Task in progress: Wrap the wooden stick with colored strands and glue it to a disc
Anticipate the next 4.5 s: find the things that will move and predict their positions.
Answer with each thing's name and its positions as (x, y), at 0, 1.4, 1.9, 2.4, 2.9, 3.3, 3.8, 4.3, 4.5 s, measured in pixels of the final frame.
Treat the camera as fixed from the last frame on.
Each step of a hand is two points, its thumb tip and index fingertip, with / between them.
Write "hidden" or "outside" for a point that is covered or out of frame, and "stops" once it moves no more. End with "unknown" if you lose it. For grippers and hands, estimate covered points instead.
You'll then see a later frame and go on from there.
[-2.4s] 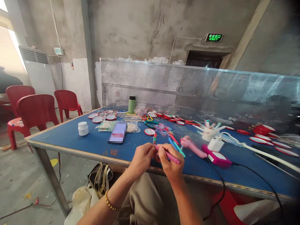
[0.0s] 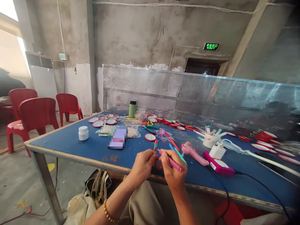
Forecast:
wooden stick with colored bands: (155, 148) (155, 147) (158, 146) (155, 148) (154, 148) (157, 148) (156, 145) (154, 130) (153, 132)
pink marker: (170, 160) (174, 162) (174, 161) (175, 161) (175, 161) (175, 161) (180, 157) (175, 133) (170, 137)
left hand: (157, 154)/(158, 164) (158, 150)/(159, 156) (160, 151)/(160, 158) (157, 156)/(159, 156) (159, 153)/(159, 154) (160, 153)/(159, 157) (162, 150)/(158, 155) (158, 136)/(157, 138) (159, 137)/(155, 140)
right hand: (164, 152)/(161, 155) (166, 152)/(163, 152) (167, 152)/(164, 153) (168, 153)/(165, 154) (169, 152)/(165, 154) (169, 152)/(165, 154) (172, 148)/(167, 150) (169, 127)/(166, 129) (164, 132)/(161, 136)

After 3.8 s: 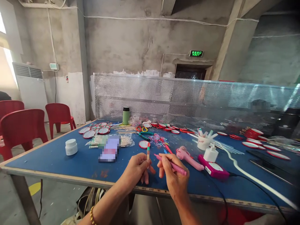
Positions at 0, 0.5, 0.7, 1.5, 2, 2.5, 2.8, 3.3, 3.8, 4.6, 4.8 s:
wooden stick with colored bands: (148, 154) (146, 138) (145, 139) (143, 148) stops
pink marker: (172, 165) (165, 140) (161, 144) (155, 154) (159, 158) (156, 158) stops
left hand: (153, 159)/(151, 164) (150, 143)/(149, 145) (151, 145)/(148, 147) (149, 155)/(144, 158) (148, 156)/(148, 157) (149, 155)/(147, 160) stops
right hand: (163, 156)/(158, 158) (159, 134)/(156, 136) (154, 139)/(152, 143) (149, 151)/(146, 152) (152, 151)/(150, 155) (149, 153)/(146, 156) stops

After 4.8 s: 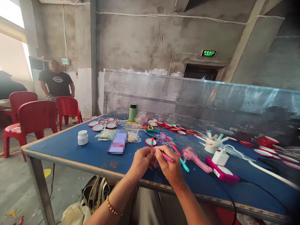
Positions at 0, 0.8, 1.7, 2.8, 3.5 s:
pink marker: (164, 154) (163, 155) (164, 155) (178, 152) (199, 157)
right hand: (158, 150)/(155, 153) (157, 149)/(155, 153) (159, 149)/(156, 153) (172, 147)/(168, 145) (187, 154)/(182, 152)

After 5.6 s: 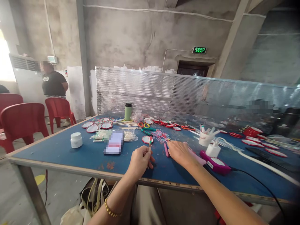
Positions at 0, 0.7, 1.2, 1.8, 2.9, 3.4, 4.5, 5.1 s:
blue marker: hidden (179, 155) (173, 158) (168, 161) (166, 160) stops
left hand: (151, 153)/(152, 155) (153, 151)/(152, 154) (155, 152)/(156, 156) (155, 154)/(157, 159) (155, 155)/(155, 162) stops
right hand: (171, 148)/(169, 151) (182, 150)/(177, 146) (166, 150)/(164, 151) (161, 154)/(160, 157) (159, 154)/(157, 156) stops

